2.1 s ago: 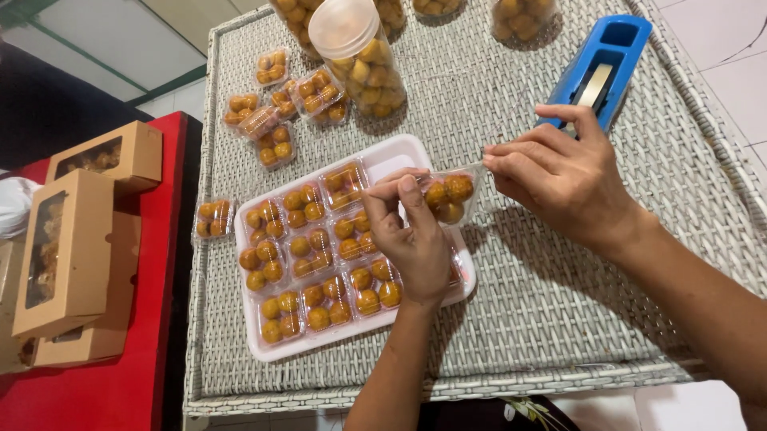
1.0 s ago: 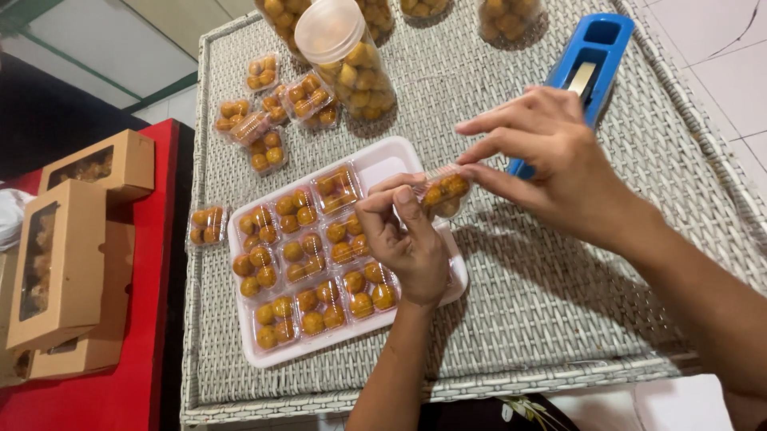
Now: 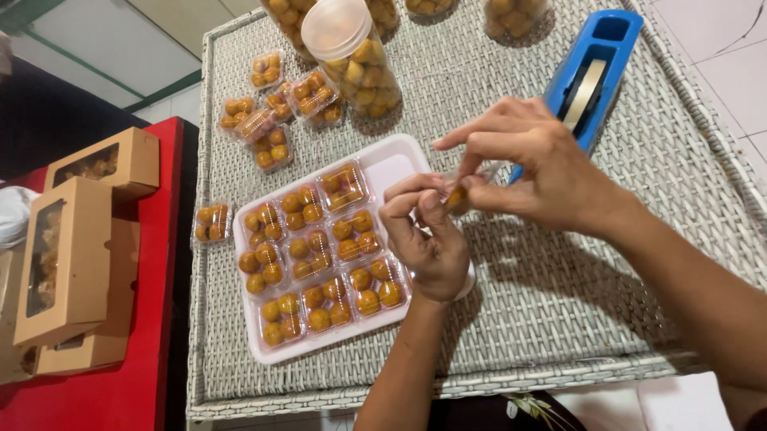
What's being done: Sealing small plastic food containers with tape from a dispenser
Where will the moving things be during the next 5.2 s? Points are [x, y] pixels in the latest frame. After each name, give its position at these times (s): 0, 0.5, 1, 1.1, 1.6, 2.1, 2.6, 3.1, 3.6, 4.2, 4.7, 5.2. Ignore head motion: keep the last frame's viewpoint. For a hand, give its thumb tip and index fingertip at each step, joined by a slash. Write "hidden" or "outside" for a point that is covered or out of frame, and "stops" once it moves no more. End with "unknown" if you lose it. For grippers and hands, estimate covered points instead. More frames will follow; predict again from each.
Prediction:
small clear plastic container of round pastries: [455, 196] [449, 197] [459, 197] [459, 200] [468, 211] [477, 206] [478, 204] [483, 201] [483, 200] [496, 194] [497, 177] [507, 169]
strip of clear tape: [457, 180] [446, 181] [476, 177] [473, 180] [472, 197] [497, 184] [500, 178] [505, 173] [507, 174] [501, 175] [499, 161] [504, 157]
left hand: [429, 198]/[430, 200] [420, 200]/[424, 197] [415, 206]/[419, 206] [417, 212]/[421, 214] [488, 217]/[470, 200] [499, 206]/[477, 187] [500, 201]/[480, 187] [506, 195]/[487, 184] [505, 192]/[483, 178] [497, 184]/[493, 172] [494, 179]/[497, 165] [497, 177]/[501, 164]
right hand: [464, 190]/[470, 187] [464, 189]/[463, 188] [488, 186]/[488, 185] [484, 194]/[483, 187] [483, 213]/[481, 196] [507, 183]/[504, 174] [497, 162]/[509, 162] [505, 163]/[519, 158] [508, 164]/[519, 161] [496, 172]/[512, 165] [503, 171]/[515, 160] [521, 164]/[517, 151]

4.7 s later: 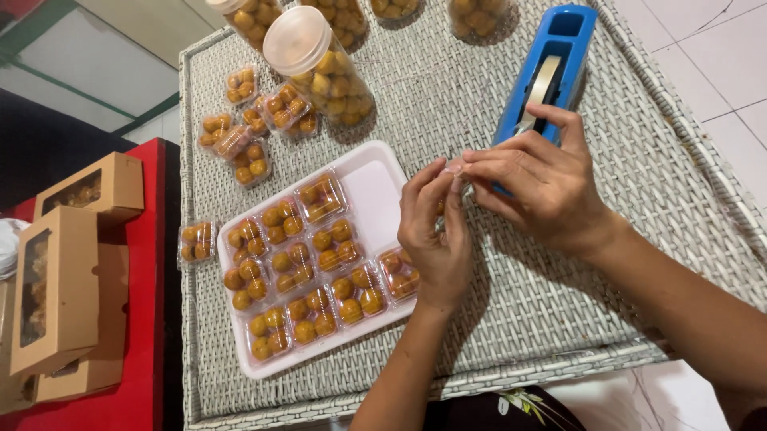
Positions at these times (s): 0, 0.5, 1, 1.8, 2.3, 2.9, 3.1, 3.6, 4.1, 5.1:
small clear plastic container of round pastries: [457, 183] [465, 176] [466, 181] [469, 178] [478, 176] [442, 248] [438, 249] [428, 244] stops
strip of clear tape: [457, 168] [461, 163] [457, 161] [475, 159] [504, 137] [490, 176] [482, 183] [449, 209] [445, 208] [453, 213]
left hand: [454, 186]/[456, 172] [456, 184]/[460, 170] [452, 184]/[460, 173] [451, 183]/[454, 179] [454, 185]/[458, 184] [421, 261]/[421, 260] [413, 262]/[416, 260] [401, 252]/[405, 249] stops
right hand: [463, 177]/[471, 166] [479, 169]/[473, 157] [466, 171]/[463, 161] [492, 175]/[483, 100] [506, 182]/[515, 64] [500, 183]/[521, 59] [481, 202]/[480, 145] [458, 205]/[452, 198] [458, 201]/[459, 192] [462, 202]/[468, 198]

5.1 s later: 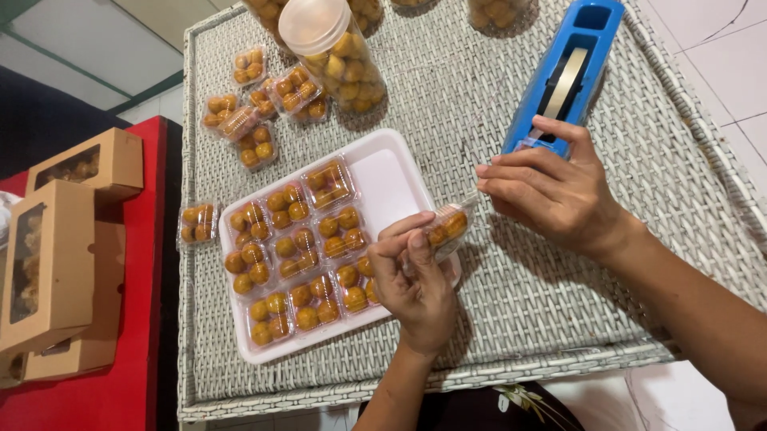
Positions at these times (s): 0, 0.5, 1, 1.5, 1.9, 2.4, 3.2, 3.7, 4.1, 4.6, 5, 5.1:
small clear plastic container of round pastries: [447, 227] [439, 222] [438, 222] [440, 223] [435, 220] [434, 217] [431, 220] [428, 214] [428, 212] [432, 214] stops
strip of clear tape: [469, 201] [456, 204] [443, 207] [439, 211] [438, 208] [441, 202] [439, 198] [440, 188] [442, 185] [446, 188] [460, 192] [457, 201]
left hand: [416, 240]/[419, 240] [427, 247]/[422, 243] [429, 251]/[424, 248] [428, 252]/[424, 249] [423, 243]/[419, 242] [418, 243]/[417, 241] [400, 231]/[403, 231] [394, 223]/[398, 226] [392, 222]/[398, 226] [398, 229]/[400, 231] [403, 234]/[401, 237] [403, 234]/[401, 236]
right hand: [478, 190]/[484, 186] [477, 211]/[463, 176] [448, 206]/[442, 199] [442, 220]/[452, 222] [446, 210]/[450, 216] [449, 206]/[432, 196] [443, 201]/[444, 192] [451, 191]/[448, 175] [452, 185]/[452, 167] [456, 190]/[457, 169] [476, 188]/[473, 176] [470, 204]/[464, 188]

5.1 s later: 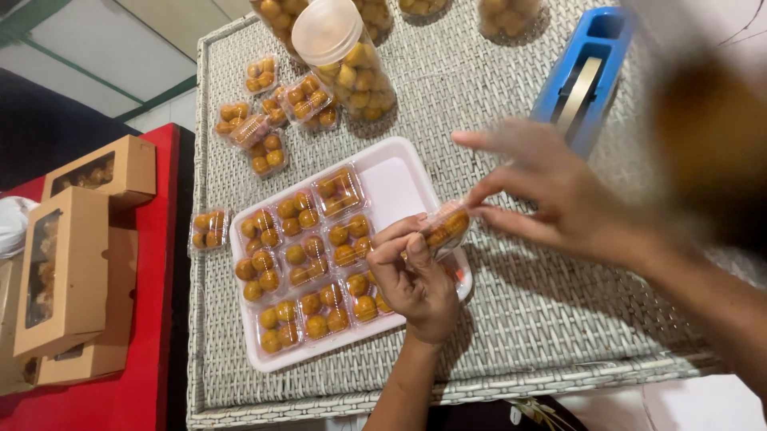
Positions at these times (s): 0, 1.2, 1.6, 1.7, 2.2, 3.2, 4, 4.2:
small clear plastic container of round pastries: [447, 227] [438, 218] [436, 219] [436, 218] [436, 218] [445, 224] [472, 238] [471, 241]
strip of clear tape: [469, 210] hidden [458, 196] [460, 196] [463, 197] [465, 200] [486, 216] [486, 220]
left hand: [414, 243]/[412, 244] [417, 240]/[414, 239] [412, 235]/[409, 234] [414, 234]/[410, 233] [414, 232]/[412, 231] [406, 239]/[407, 242] [446, 243]/[444, 229] [449, 246]/[450, 232]
right hand: [481, 213]/[475, 196] [469, 185]/[478, 192] [478, 200]/[472, 198] [479, 200]/[476, 200] [478, 200]/[488, 213] [470, 201]/[477, 197] [486, 219]/[497, 220] [489, 223]/[499, 225]

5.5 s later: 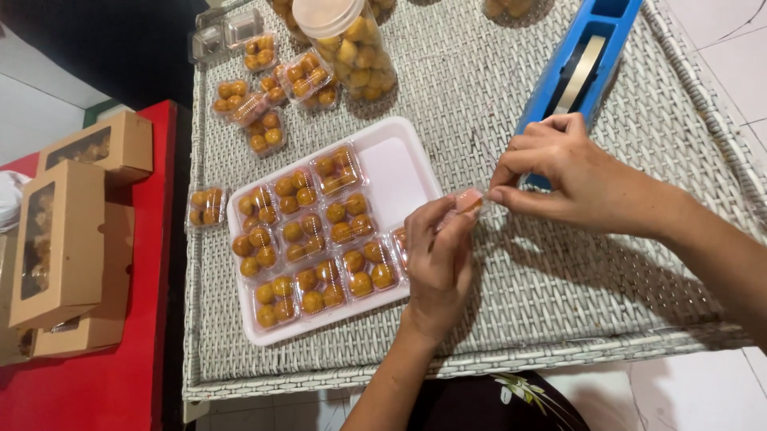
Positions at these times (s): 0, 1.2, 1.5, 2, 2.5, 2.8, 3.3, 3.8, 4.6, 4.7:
small clear plastic container of round pastries: [469, 205] [463, 204] [462, 203] [462, 205] [472, 211] [479, 217] [490, 223] [492, 236] [500, 265] [498, 258]
strip of clear tape: [487, 198] [488, 194] [487, 193] [472, 201] [492, 203] [500, 204] [493, 196] [496, 168] [519, 171] [522, 162]
left hand: [467, 227]/[467, 214] [455, 226]/[453, 223] [454, 224]/[450, 224] [452, 220]/[450, 219] [446, 220]/[449, 218] [448, 215]/[450, 214] [490, 198]/[495, 204] [474, 182]/[470, 201] [488, 203]/[485, 225] [490, 204]/[487, 225]
right hand: [493, 203]/[503, 206] [503, 187]/[498, 171] [500, 193]/[495, 182] [466, 215]/[467, 196] [494, 206]/[496, 192] [501, 203]/[502, 195] [495, 208]/[492, 192] [515, 173]/[516, 104] [514, 159]/[516, 125] [520, 162]/[533, 124]

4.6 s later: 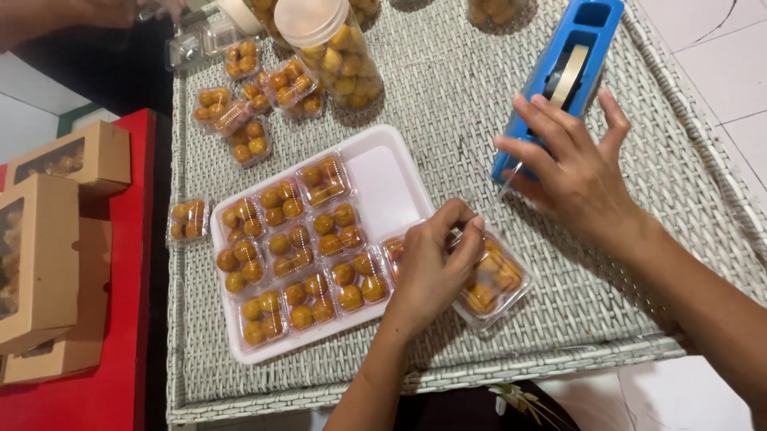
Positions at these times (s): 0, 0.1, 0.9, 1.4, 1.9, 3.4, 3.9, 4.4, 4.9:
small clear plastic container of round pastries: [491, 281] [490, 274] [496, 283] [495, 289] [460, 286] [540, 221] stops
strip of clear tape: [508, 183] [510, 174] [526, 150] [519, 178] [500, 219] [550, 162] [536, 146] stops
left hand: [478, 218]/[475, 239] [480, 219]/[478, 239] [492, 229]/[487, 246] [492, 234]/[487, 251] [455, 252]/[450, 267] [539, 172]/[545, 178] [533, 155]/[540, 168] [537, 156]/[539, 178] [539, 156]/[542, 176]
right hand: [502, 170]/[503, 137] [508, 174]/[520, 137] [520, 159]/[523, 159] [520, 166]/[521, 175] [532, 187]/[523, 194] [563, 164]/[568, 153] [554, 146]/[559, 133] [552, 144]/[559, 134] [551, 142]/[562, 145]

